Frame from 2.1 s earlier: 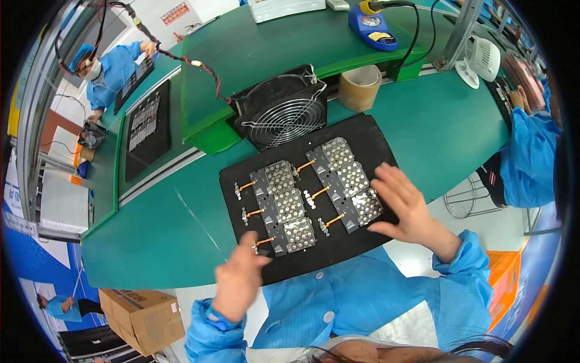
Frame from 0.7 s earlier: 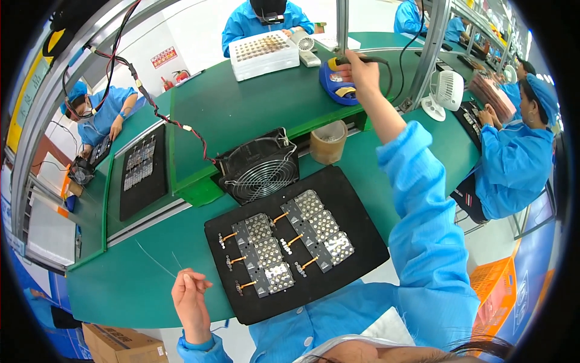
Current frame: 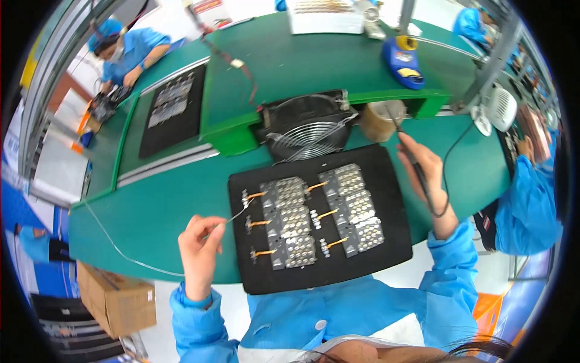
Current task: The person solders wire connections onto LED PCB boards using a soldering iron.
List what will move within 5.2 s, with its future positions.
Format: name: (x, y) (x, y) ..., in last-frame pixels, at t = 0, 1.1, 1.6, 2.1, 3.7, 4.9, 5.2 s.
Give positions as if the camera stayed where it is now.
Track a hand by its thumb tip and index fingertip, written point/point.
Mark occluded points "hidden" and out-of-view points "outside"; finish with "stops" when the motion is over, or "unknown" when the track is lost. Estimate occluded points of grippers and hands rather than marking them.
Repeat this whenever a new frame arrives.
soldering iron: (411, 158) (303, 193) (309, 193) stops
thin silver solder wire: (136, 261) (162, 232) (164, 226) (167, 221) (178, 216) stops
left hand: (220, 228)/(224, 225) (237, 216)/(236, 210) (235, 217)/(236, 213) (240, 212)/(239, 208) (261, 199)/(257, 193) stops
right hand: (401, 153)/(401, 133) (306, 202)/(300, 183) stops

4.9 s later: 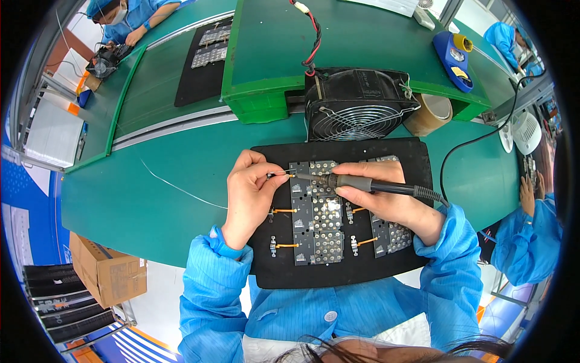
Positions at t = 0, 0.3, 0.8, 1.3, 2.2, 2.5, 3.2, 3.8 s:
soldering iron: (363, 185) (363, 185) (440, 195) (463, 152) (364, 222) stops
thin silver solder wire: (183, 191) (180, 190) (179, 201) (175, 198) (179, 225) (183, 230) (189, 204) (189, 203)
left hand: (282, 178)/(280, 172) (282, 178)/(280, 172) (258, 180)/(254, 179) (254, 219)/(253, 217) (268, 223)/(271, 221) (276, 216)/(277, 216) (285, 210)/(284, 204) (285, 209)/(284, 205)

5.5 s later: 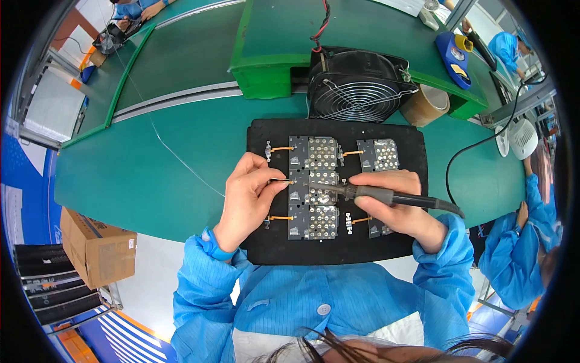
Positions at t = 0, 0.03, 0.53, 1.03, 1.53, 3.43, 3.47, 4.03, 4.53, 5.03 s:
soldering iron: (376, 194) (382, 194) (459, 142) (364, 225) (357, 233) stops
thin silver solder wire: (177, 158) (177, 158) (176, 191) (211, 214) (131, 207) (164, 190) (164, 190) (170, 178) stops
left hand: (280, 185)/(279, 179) (279, 185)/(278, 178) (255, 194)/(254, 195) (331, 250)/(334, 247) (254, 245)/(254, 239) (276, 222)/(275, 213) (278, 221)/(276, 212) (284, 217)/(282, 211) stops
right hand: (358, 205)/(355, 182) (365, 204)/(362, 182) (449, 134)/(453, 119) (347, 241)/(335, 210) (339, 245)/(327, 220) (342, 243)/(337, 222) stops

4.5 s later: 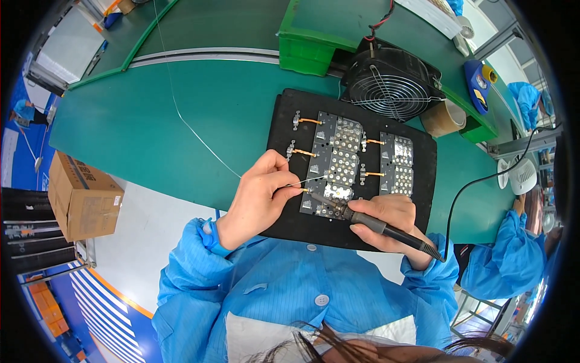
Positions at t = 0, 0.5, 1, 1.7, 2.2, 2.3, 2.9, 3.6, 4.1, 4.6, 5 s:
soldering iron: (370, 221) (370, 221) (370, 222) (459, 199) (464, 166) (467, 176) (430, 172) stops
thin silver solder wire: (188, 126) (189, 126) (189, 124) (194, 133) (251, 83) (258, 81) (268, 74) (259, 74) (264, 107) (251, 99) (251, 99)
left hand: (295, 190)/(296, 185) (296, 190)/(296, 184) (295, 191)/(295, 185) (268, 158)/(266, 155) (337, 146)/(345, 142) (345, 144)/(353, 142) (349, 148)/(358, 146) (360, 145)/(366, 142) (363, 147)/(365, 138) stops
right hand: (353, 225)/(352, 203) (353, 226)/(353, 202) (353, 227)/(353, 203) (448, 197)/(454, 179) (454, 157)/(466, 146) (454, 163)/(464, 153) (416, 170)/(416, 155) (416, 172)/(415, 157) (416, 170)/(416, 156) stops

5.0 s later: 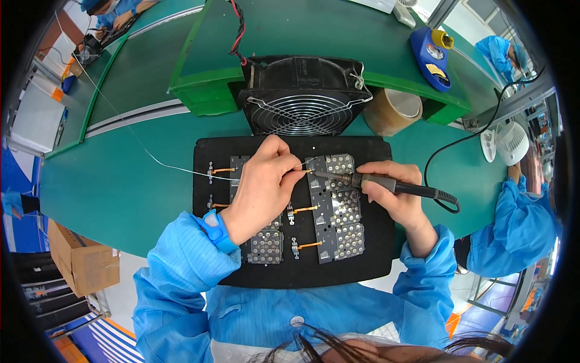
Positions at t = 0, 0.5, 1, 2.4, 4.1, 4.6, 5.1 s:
soldering iron: (382, 183) (382, 183) (436, 176) (385, 223) stops
thin silver solder wire: (163, 164) (163, 166) (167, 173) (159, 185) hidden (163, 191) (163, 192)
left hand: (297, 174)/(295, 170) (298, 176)/(297, 169) (289, 169)/(285, 164) (299, 213)/(300, 210) unknown
right hand: (365, 185)/(361, 170) (363, 187)/(360, 171) (419, 170)/(422, 153) (366, 229)/(366, 209) stops

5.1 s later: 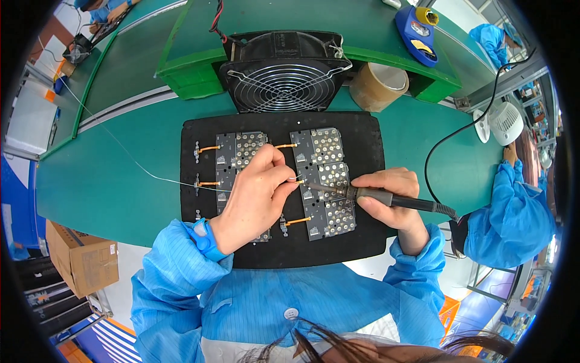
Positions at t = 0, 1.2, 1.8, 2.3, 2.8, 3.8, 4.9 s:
soldering iron: (379, 195) (363, 226) (388, 232) (382, 236) stops
thin silver solder wire: (150, 174) (160, 201) (136, 201) (139, 204) (142, 193) (150, 190) (165, 179)
left hand: (291, 186)/(288, 182) (324, 247)/(324, 243) (271, 234)/(274, 230) (278, 237)/(279, 234) (285, 232)/(286, 228) (289, 227)/(290, 224) (300, 222)/(299, 216)
right hand: (357, 203)/(356, 184) (334, 239)/(335, 205) (364, 244)/(368, 213) (361, 240)/(362, 220) stops

